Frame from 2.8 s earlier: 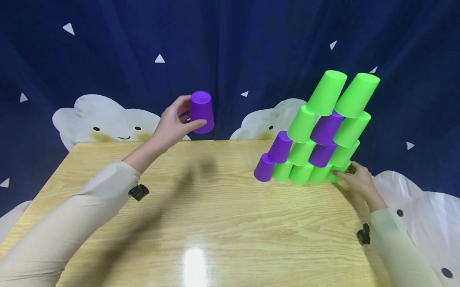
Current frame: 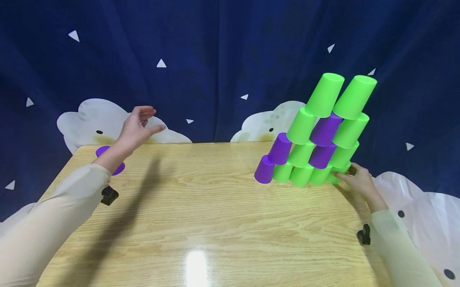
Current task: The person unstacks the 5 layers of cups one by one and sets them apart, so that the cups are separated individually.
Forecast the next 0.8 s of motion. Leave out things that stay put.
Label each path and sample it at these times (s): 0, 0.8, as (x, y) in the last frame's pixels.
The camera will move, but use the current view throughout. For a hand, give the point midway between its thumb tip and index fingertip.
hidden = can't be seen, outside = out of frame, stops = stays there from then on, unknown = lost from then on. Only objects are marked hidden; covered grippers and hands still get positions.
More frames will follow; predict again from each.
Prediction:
left hand: (161, 117) (269, 97)

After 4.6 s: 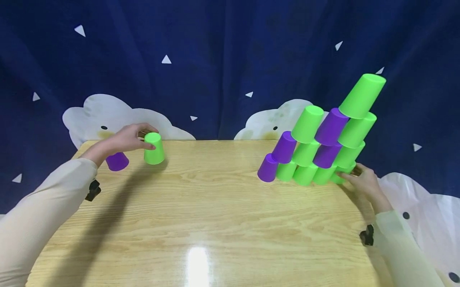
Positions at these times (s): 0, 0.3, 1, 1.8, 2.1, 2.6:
green plastic cup: (154, 148) (140, 150) (135, 154) (135, 155) (135, 155) hidden
left hand: (159, 140) (144, 143) (137, 145) (145, 132) (168, 125) (218, 111)

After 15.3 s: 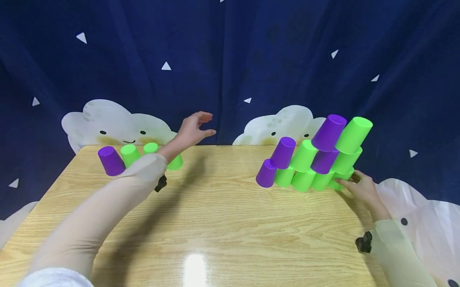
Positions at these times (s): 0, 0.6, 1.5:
left hand: (216, 123) (278, 116) (340, 121)

